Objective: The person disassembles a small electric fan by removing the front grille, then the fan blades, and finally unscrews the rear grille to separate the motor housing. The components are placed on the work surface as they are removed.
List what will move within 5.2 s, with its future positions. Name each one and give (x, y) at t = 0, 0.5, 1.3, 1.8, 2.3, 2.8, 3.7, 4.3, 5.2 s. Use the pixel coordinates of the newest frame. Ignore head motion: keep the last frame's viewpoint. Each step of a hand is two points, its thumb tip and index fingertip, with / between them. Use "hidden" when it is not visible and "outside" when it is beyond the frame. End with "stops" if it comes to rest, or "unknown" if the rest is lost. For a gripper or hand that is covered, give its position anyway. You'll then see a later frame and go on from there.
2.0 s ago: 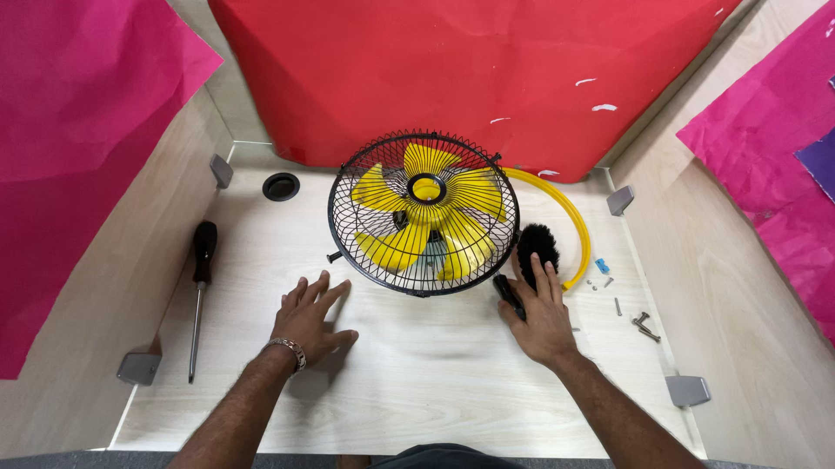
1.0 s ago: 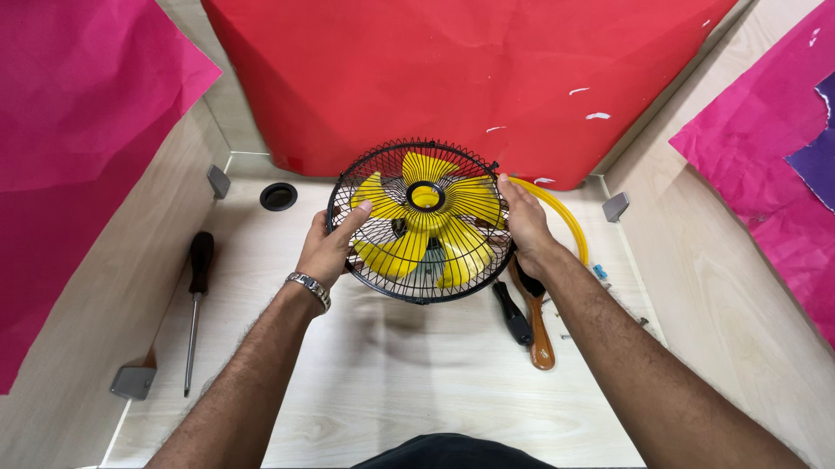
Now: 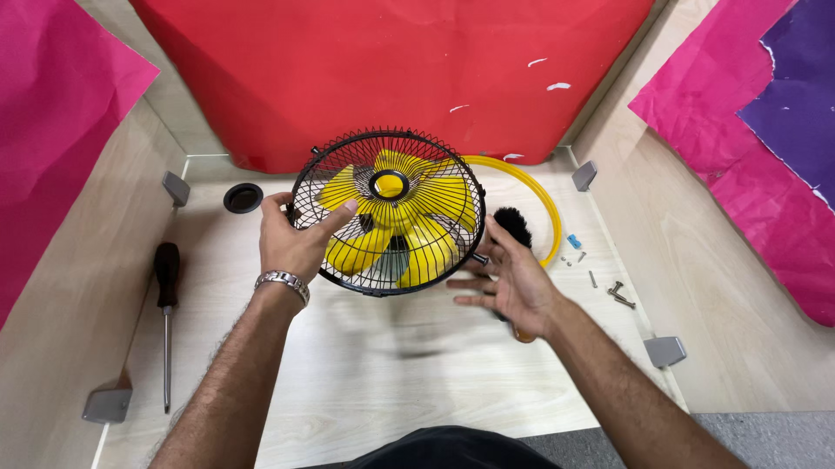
small fan with yellow blades and black wire grille: (388, 214) (379, 202) (375, 239) (369, 230) (374, 241) (378, 240) (398, 240) (361, 222) (351, 219)
left hand: (354, 206)/(293, 198) (326, 150)/(291, 169) (393, 150)/(356, 150) (325, 153)/(282, 171) (303, 203)/(253, 239) (318, 228)/(305, 230) (372, 246)/(336, 210) (295, 191)/(299, 215) (276, 209)/(320, 237)
right hand: (492, 219)/(464, 244) (443, 163)/(455, 162) (430, 260)/(466, 278) (451, 196)/(457, 211) (439, 165)/(428, 193) (460, 184)/(435, 193) (491, 225)/(455, 239) (455, 209)/(430, 212) (372, 279)/(390, 230)

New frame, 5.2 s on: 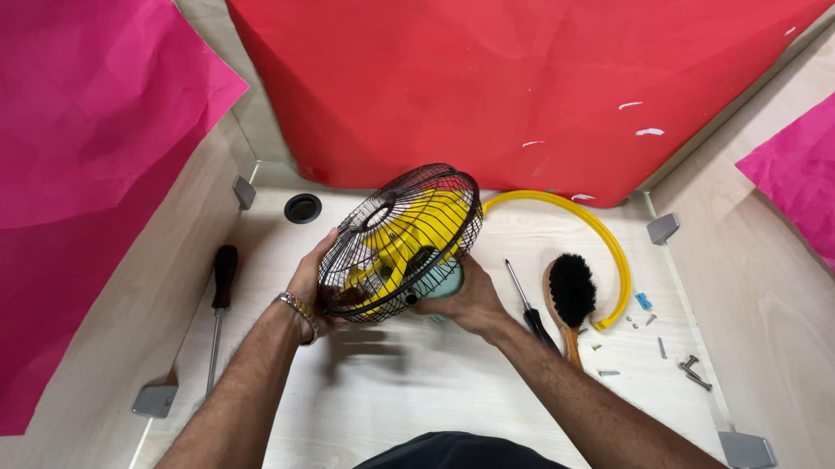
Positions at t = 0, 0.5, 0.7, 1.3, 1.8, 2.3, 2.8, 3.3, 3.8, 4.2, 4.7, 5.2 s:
small fan with yellow blades and black wire grille: (402, 244) (413, 252) (408, 252) (412, 249) (400, 235) (405, 234) (410, 235) (410, 236) (415, 233) (420, 246) (422, 262) (409, 275)
left hand: (333, 229)/(371, 261) (387, 244)/(358, 219) (433, 347)/(410, 219) (412, 340)/(424, 228) (408, 314)/(440, 223) (411, 309)/(453, 225) (413, 307)/(461, 229) (409, 313)/(462, 231) (405, 316)/(466, 239) (388, 325)/(464, 259) (390, 350)/(467, 272) (421, 366)/(465, 270)
right hand: (417, 310)/(440, 261) (436, 321)/(462, 257) (438, 332)/(464, 264) (430, 328)/(441, 280) (509, 242)/(486, 258) (500, 257)/(488, 263) (515, 260)/(497, 268) (521, 266)/(509, 270) (529, 275)/(507, 275) (524, 296)/(512, 304) (522, 317)/(510, 318) (510, 298)/(515, 294)

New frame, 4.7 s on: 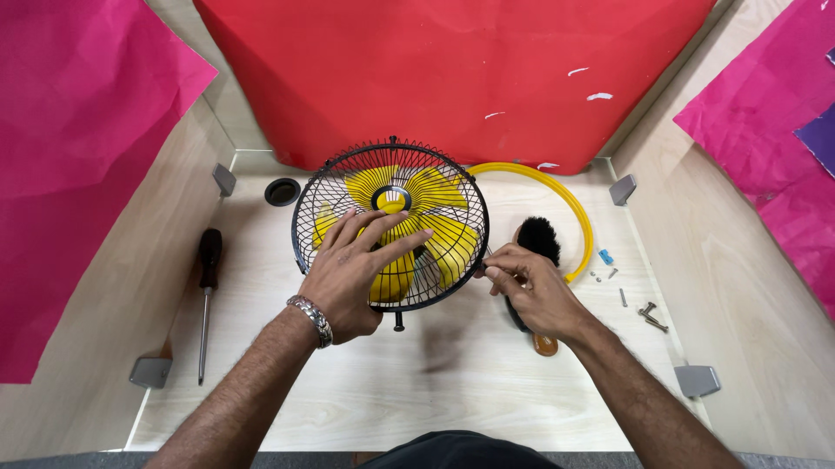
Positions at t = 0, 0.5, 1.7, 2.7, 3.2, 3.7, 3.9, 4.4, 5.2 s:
small fan with yellow blades and black wire grille: (390, 227) (378, 239) (373, 234) (356, 233) (373, 240) (369, 232) stops
left hand: (365, 311)/(432, 231) (396, 324)/(430, 230) (446, 263)/(402, 179) (437, 220)/(364, 173) (425, 213)/(365, 177) (422, 218)/(372, 169) (419, 219)/(377, 169) stops
right hand: (489, 271)/(479, 274) (476, 254)/(482, 252) (477, 222)/(469, 232) (446, 271)/(440, 288) (470, 245)/(471, 260) (488, 237)/(478, 243) (485, 242)/(479, 252) (483, 241)/(475, 255) (479, 242)/(470, 263)

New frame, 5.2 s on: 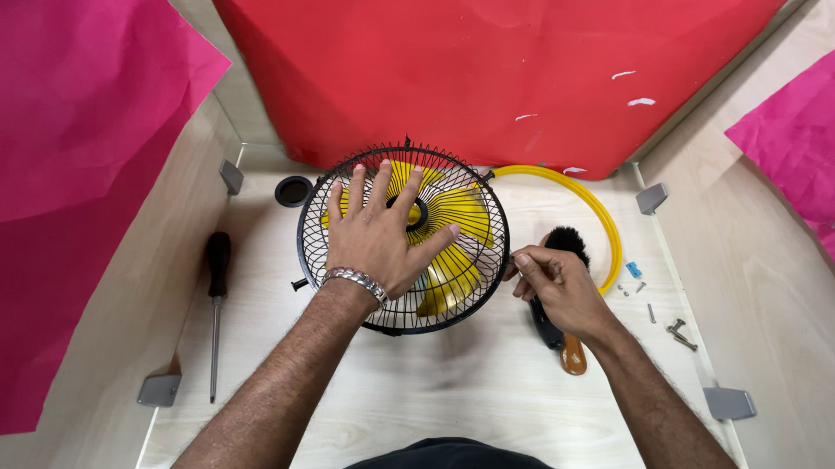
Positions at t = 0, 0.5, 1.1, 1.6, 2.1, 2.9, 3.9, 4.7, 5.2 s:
small fan with yellow blades and black wire grille: (403, 240) (408, 250) (406, 264) (399, 258) stops
left hand: (456, 233)/(416, 174) (441, 238)/(388, 187) (384, 245)/(364, 227) (424, 233)/(378, 188) (424, 233)/(379, 189) (425, 234)/(380, 189) (423, 233)/(382, 190) (427, 238)/(389, 189) (425, 238)/(390, 189)
right hand: (517, 257)/(505, 278) (516, 244)/(502, 260) (509, 273)/(502, 294) (504, 261)/(498, 282) (505, 261)/(509, 285) (507, 260)/(505, 283) (523, 264)/(513, 278) (532, 259)/(513, 258) (520, 258)/(511, 267)

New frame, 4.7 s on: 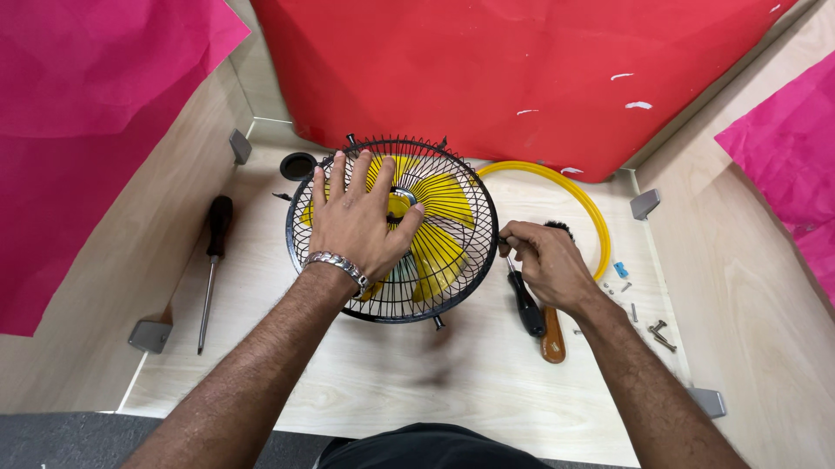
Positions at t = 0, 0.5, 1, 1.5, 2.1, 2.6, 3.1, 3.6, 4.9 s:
small fan with yellow blades and black wire grille: (391, 231) (391, 229) (392, 231) (391, 227) (393, 220) (387, 218) (376, 216) stops
left hand: (416, 211)/(384, 160) (414, 210)/(385, 160) (417, 212)/(384, 158) (416, 202)/(373, 161) (406, 205)/(350, 175) (405, 206)/(340, 201) (391, 191)/(328, 175) (384, 193)/(322, 147) (388, 194)/(327, 147)
right hand: (519, 242)/(500, 240) (507, 240)/(498, 249) (508, 235)/(493, 244) (498, 249)/(479, 266) (494, 256)/(477, 270) (461, 279)/(458, 282) (471, 238)/(467, 246) (488, 220)/(483, 228) (497, 199)/(461, 210)

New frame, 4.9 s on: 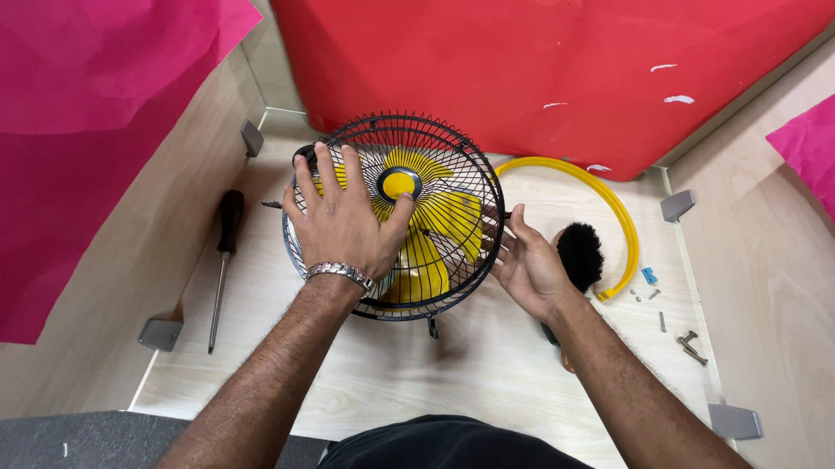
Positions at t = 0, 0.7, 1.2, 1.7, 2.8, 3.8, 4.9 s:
small fan with yellow blades and black wire grille: (393, 216) (394, 216) (401, 218) (406, 223) (414, 235) stops
left hand: (405, 198)/(343, 148) (406, 193)/(342, 147) (392, 191)/(340, 152) (378, 192)/(280, 178) (376, 219)/(325, 277) (456, 264)/(424, 189) (380, 219)/(344, 166)
right hand: (520, 205)/(481, 215) (521, 200)/(467, 202) (524, 199)/(474, 201) (527, 201)/(479, 206) (525, 261)/(511, 267) (526, 261)/(514, 266) (533, 253)/(522, 259)

